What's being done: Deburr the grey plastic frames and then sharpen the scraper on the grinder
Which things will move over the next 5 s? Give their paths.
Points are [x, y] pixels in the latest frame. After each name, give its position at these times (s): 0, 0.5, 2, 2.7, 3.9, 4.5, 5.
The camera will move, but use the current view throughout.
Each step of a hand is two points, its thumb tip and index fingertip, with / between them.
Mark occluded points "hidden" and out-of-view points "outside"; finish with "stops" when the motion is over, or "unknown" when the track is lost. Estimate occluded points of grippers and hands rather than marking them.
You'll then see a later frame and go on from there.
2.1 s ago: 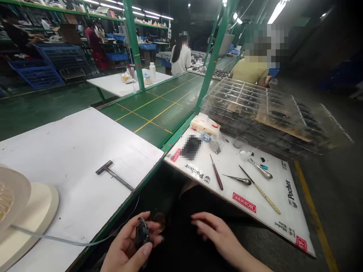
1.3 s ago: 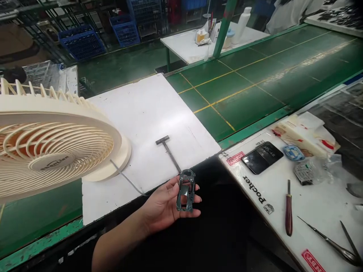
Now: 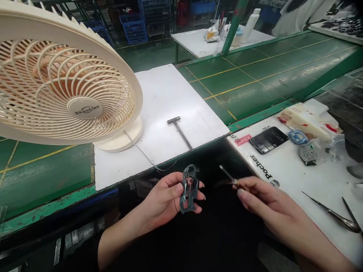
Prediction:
grey plastic frame: [189, 189] [182, 189] [187, 193] [184, 195] [182, 197] stops
red-handled scraper: [237, 184] [215, 184] [207, 203] [203, 202] [200, 207] [197, 206] [198, 205]
left hand: [185, 186]/[190, 182] [176, 187]/[181, 182] [177, 194]/[186, 188] [176, 192]/[184, 190] [180, 200]/[189, 196] [178, 200]/[185, 189] [179, 199]/[187, 189]
right hand: [235, 188]/[230, 185] [218, 188]/[210, 185] [214, 210]/[205, 206] [212, 211]/[202, 202] [210, 220]/[198, 206] [206, 220]/[195, 205] [206, 218]/[194, 203]

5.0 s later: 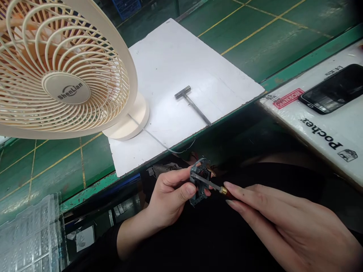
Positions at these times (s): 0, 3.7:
left hand: [198, 186]/[208, 173] [205, 204]/[194, 165]

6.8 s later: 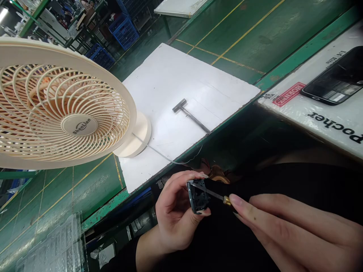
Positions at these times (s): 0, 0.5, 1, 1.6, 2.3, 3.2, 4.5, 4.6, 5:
grey plastic frame: [198, 195] [199, 192] [200, 191] [217, 180] [226, 203] [223, 197] [224, 200] [224, 200] [229, 204]
red-handled scraper: hidden [230, 201] [232, 202] outside outside stops
left hand: [211, 214]/[196, 177] [213, 212]/[197, 178] [209, 207]/[194, 174] [222, 172]/[220, 165] [233, 211]/[226, 182] [224, 193]/[221, 176] [228, 195]/[225, 181] [226, 194]/[224, 180] [237, 210]/[232, 183]

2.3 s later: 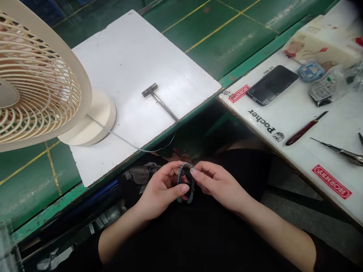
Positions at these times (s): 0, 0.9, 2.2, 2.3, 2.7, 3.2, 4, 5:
grey plastic frame: [185, 183] [184, 179] [184, 181] [184, 181] [188, 184] [191, 183] [194, 176] [192, 180]
left hand: [190, 188]/[188, 166] [184, 174]/[184, 161] [187, 176]/[187, 165] [186, 175]/[186, 164] [192, 187]/[192, 166] [191, 192]/[187, 177] [187, 182]/[184, 172] [188, 174]/[186, 169]
right hand: [190, 170]/[193, 181] [191, 176]/[192, 182] [191, 178]/[192, 166] [191, 178]/[191, 165] [193, 171]/[191, 178] [200, 186]/[192, 184] [201, 176]/[197, 176] [198, 163]/[197, 172]

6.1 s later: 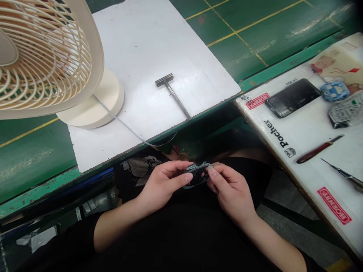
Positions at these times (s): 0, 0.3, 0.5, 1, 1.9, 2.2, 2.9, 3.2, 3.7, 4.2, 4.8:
grey plastic frame: [197, 175] [198, 175] [194, 179] [197, 177] [197, 176] [192, 176] [190, 170] [184, 172] [177, 159] [173, 165] [195, 172]
red-handled scraper: [318, 150] [318, 150] [318, 150] [318, 150] [318, 150] [318, 150] [359, 138] [232, 172] [211, 171] [202, 177] [231, 156]
left hand: [193, 177]/[193, 165] [191, 173]/[193, 163] [193, 171]/[192, 166] [194, 178]/[194, 169] [200, 192]/[198, 167] [196, 187]/[196, 166] [185, 171]/[200, 153] [177, 174]/[196, 151] [179, 169]/[184, 146] [188, 187]/[175, 142] [204, 204]/[196, 154]
right hand: [208, 169]/[206, 180] [209, 169]/[205, 178] [207, 172]/[204, 182] [208, 169]/[203, 176] [207, 171]/[203, 178] [220, 176]/[209, 174] [327, 156]/[336, 139] [243, 193]/[237, 173] [221, 191]/[209, 170] [215, 198]/[213, 175] [207, 170]/[209, 165]

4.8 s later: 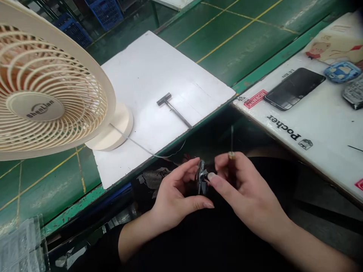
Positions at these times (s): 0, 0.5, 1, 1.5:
grey plastic frame: [201, 178] [202, 177] [177, 167] [174, 173]
red-handled scraper: [232, 159] [220, 159] [206, 179] [197, 181]
left hand: [215, 209]/[200, 160] [211, 199]/[202, 164] [190, 186]/[175, 153] [189, 184]/[172, 156]
right hand: [211, 174]/[214, 170] [201, 171]/[203, 165] [223, 191]/[203, 176] [217, 192]/[195, 177]

